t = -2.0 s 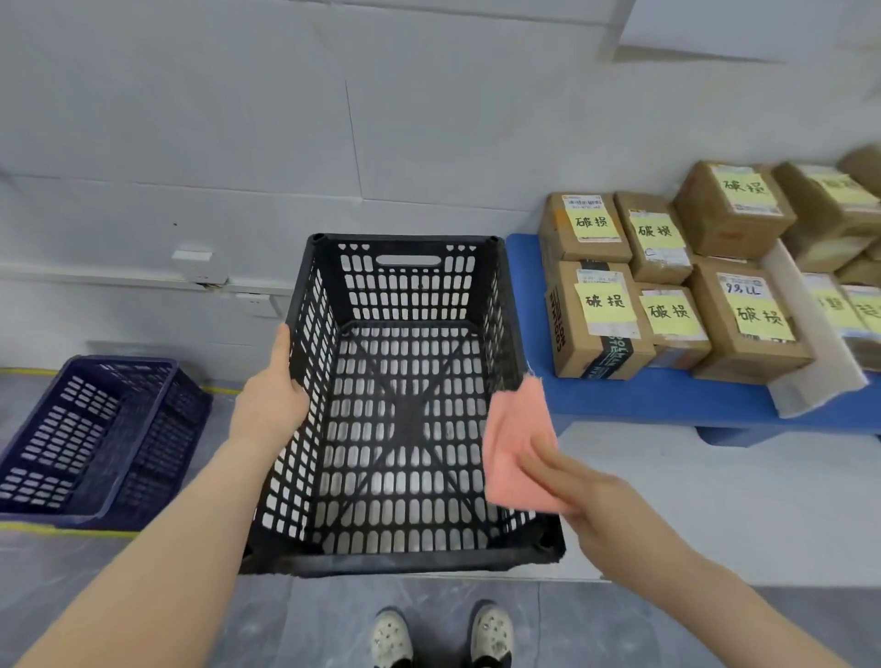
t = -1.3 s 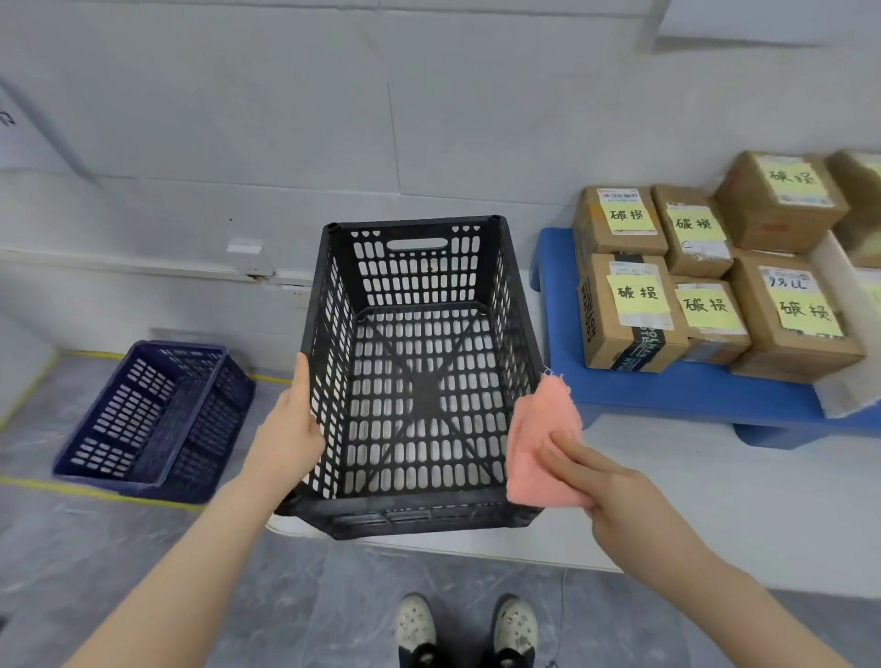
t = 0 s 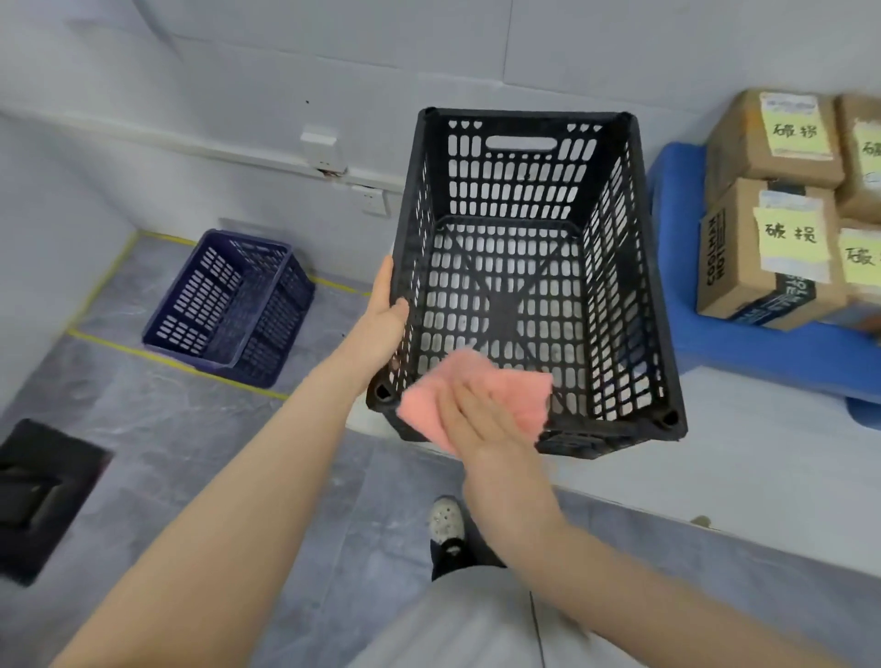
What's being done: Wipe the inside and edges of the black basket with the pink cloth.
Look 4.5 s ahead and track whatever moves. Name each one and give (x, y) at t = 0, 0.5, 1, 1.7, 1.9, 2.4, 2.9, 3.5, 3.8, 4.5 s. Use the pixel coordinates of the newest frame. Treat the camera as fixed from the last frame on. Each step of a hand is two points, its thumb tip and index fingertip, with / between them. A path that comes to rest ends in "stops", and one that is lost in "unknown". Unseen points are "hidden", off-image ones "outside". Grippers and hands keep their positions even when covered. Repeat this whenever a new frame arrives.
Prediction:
pink cloth: (475, 399) (419, 390) (394, 339) (428, 106) (418, 117) (452, 117) (629, 116) (641, 204) (675, 357) (668, 390)
black plastic basket: (516, 289) (525, 292) (523, 286) (504, 268) (507, 267) (516, 268) (525, 281) (527, 293) (527, 300) (531, 304)
left hand: (402, 299)/(388, 254) (383, 284)/(426, 284) (391, 318)/(421, 324) (407, 310)/(416, 295) (406, 307)/(413, 292) (414, 286)/(395, 207) (416, 281)/(402, 213) (422, 279)/(411, 211) (429, 280)/(420, 217) (423, 328)/(421, 286)
right hand: (484, 455)/(448, 401) (447, 403)/(405, 375) (454, 350)/(380, 355) (435, 150)/(410, 123) (441, 140)/(411, 116) (467, 145)/(438, 87) (638, 147)/(623, 105) (685, 257)/(645, 204) (757, 422)/(675, 348) (725, 477)/(662, 394)

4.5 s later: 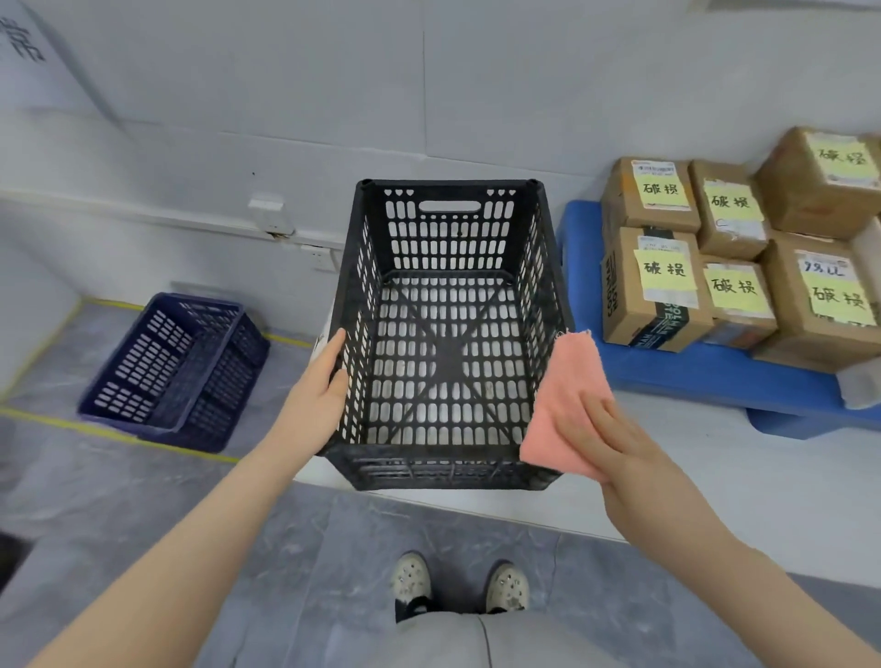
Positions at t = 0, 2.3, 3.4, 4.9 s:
pink cloth: (569, 408) (324, 321) (381, 185) (442, 291)
black plastic basket: (447, 340) (439, 322) (430, 309) (448, 334)
left hand: (349, 368)/(347, 330) (295, 346)/(348, 344) (334, 350)/(343, 340) (362, 314)/(359, 283)
right hand: (625, 483)/(562, 411) (359, 359)/(320, 327) (399, 175)/(386, 166) (446, 318)/(417, 283)

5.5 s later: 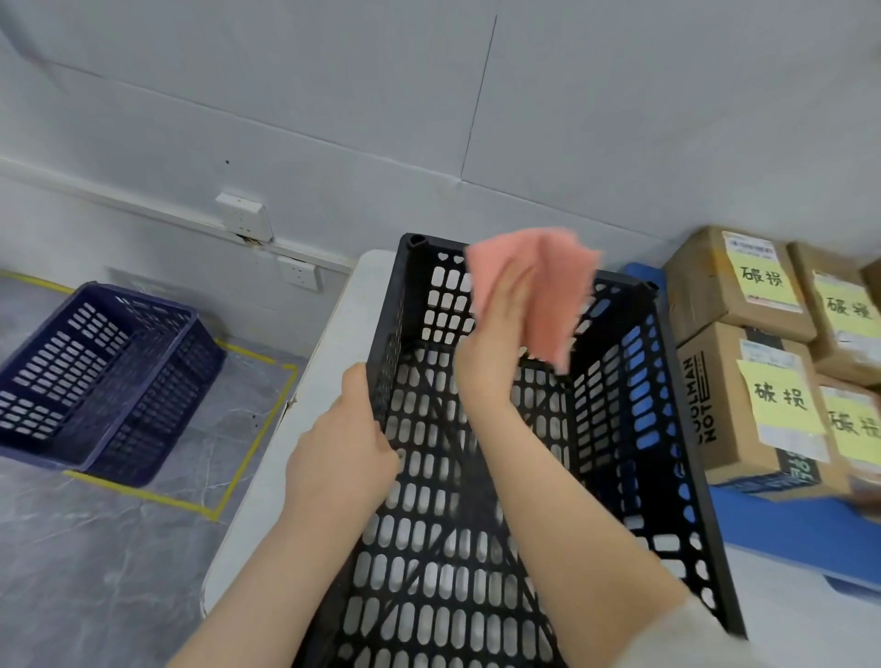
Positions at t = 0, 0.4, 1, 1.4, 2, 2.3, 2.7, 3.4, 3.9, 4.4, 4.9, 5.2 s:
pink cloth: (537, 287) (495, 318) (598, 336) (577, 320) (520, 371) (614, 297) (586, 320) (510, 352) (458, 247) (436, 341) (517, 261) (457, 306)
black plastic basket: (498, 482) (497, 476) (507, 475) (504, 467) (506, 459) (507, 459) (503, 454) (503, 463) (498, 464) (498, 448) stops
right hand: (496, 342)/(531, 260) (504, 373)/(491, 363) (587, 356)/(610, 320) (509, 353)/(547, 286) (498, 397)/(508, 392) (593, 296)/(612, 266) (543, 347)/(608, 319) (521, 342)/(508, 349) (418, 321)/(424, 236) (418, 372)/(424, 328) (530, 310)/(516, 265) (454, 356)/(448, 348)

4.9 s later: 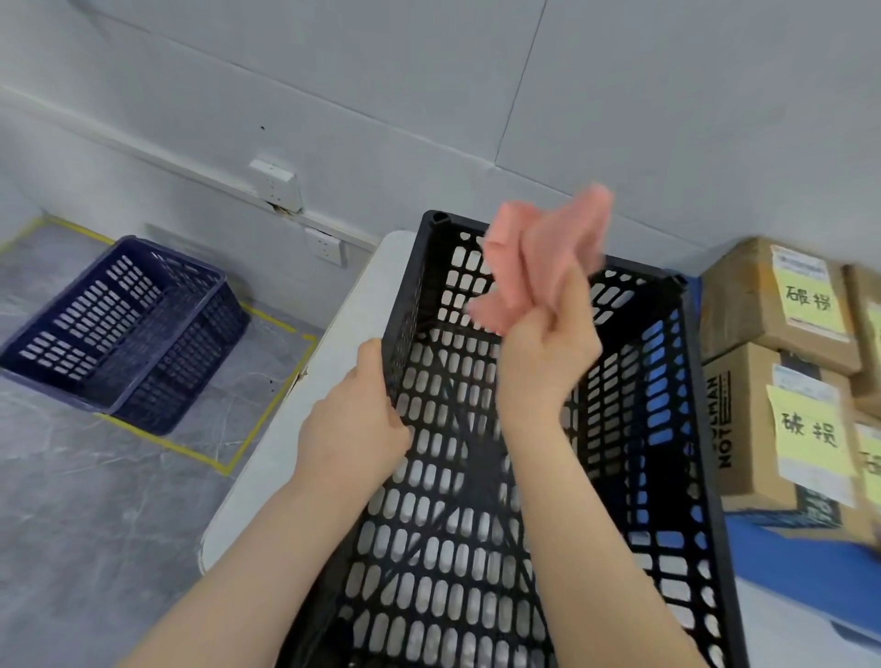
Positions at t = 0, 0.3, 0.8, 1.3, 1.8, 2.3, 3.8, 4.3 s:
pink cloth: (540, 258) (476, 297) (478, 329) (547, 269) (495, 375) (610, 257) (584, 364) (550, 420)
black plastic basket: (502, 448) (499, 443) (497, 450) (499, 447) (500, 450) (506, 451) (508, 453) (508, 466)
right hand: (548, 310)/(538, 262) (467, 347)/(463, 339) (512, 330)/(499, 328) (522, 350)/(496, 345) (495, 351)/(492, 353) (559, 313)/(597, 248) (586, 365)/(591, 369) (545, 388)/(542, 400)

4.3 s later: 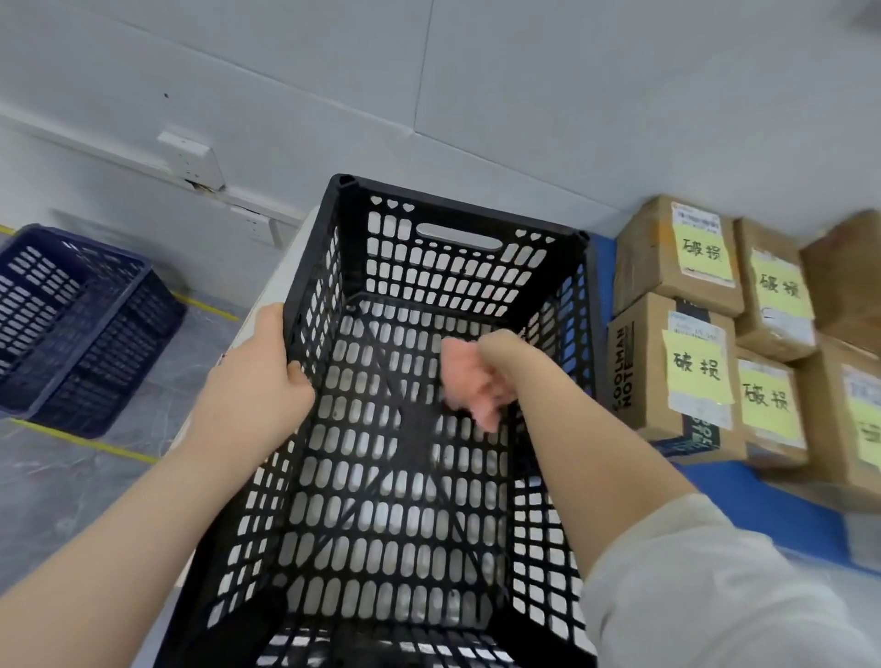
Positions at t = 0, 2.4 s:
pink cloth: (475, 380) (506, 405)
black plastic basket: (420, 420) (416, 441)
right hand: (467, 349)/(468, 362) (502, 436)/(487, 383)

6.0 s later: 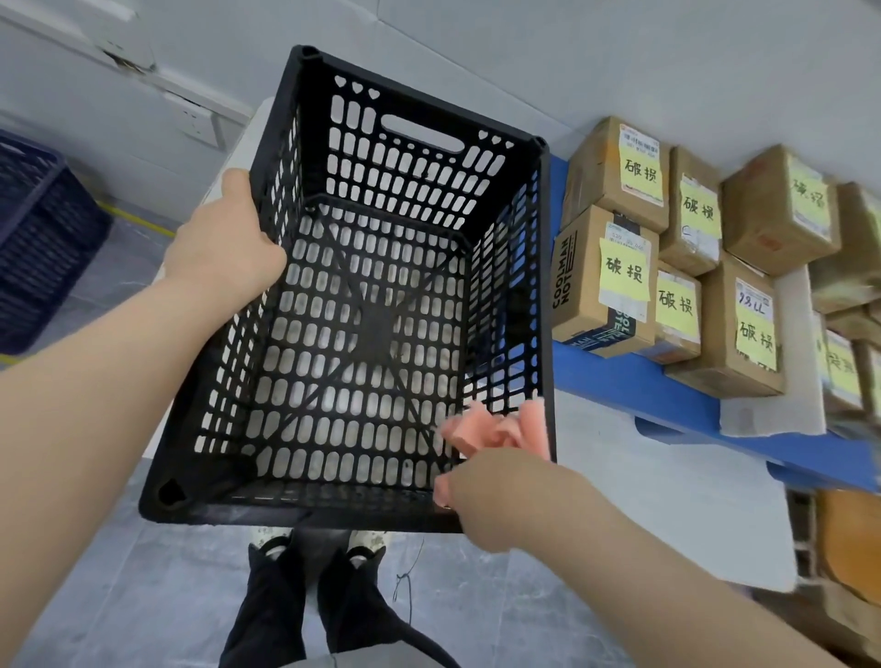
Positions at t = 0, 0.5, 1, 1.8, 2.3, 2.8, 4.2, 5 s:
pink cloth: hidden hidden (502, 180) (463, 234) (503, 200) (501, 226) (461, 375) (442, 455)

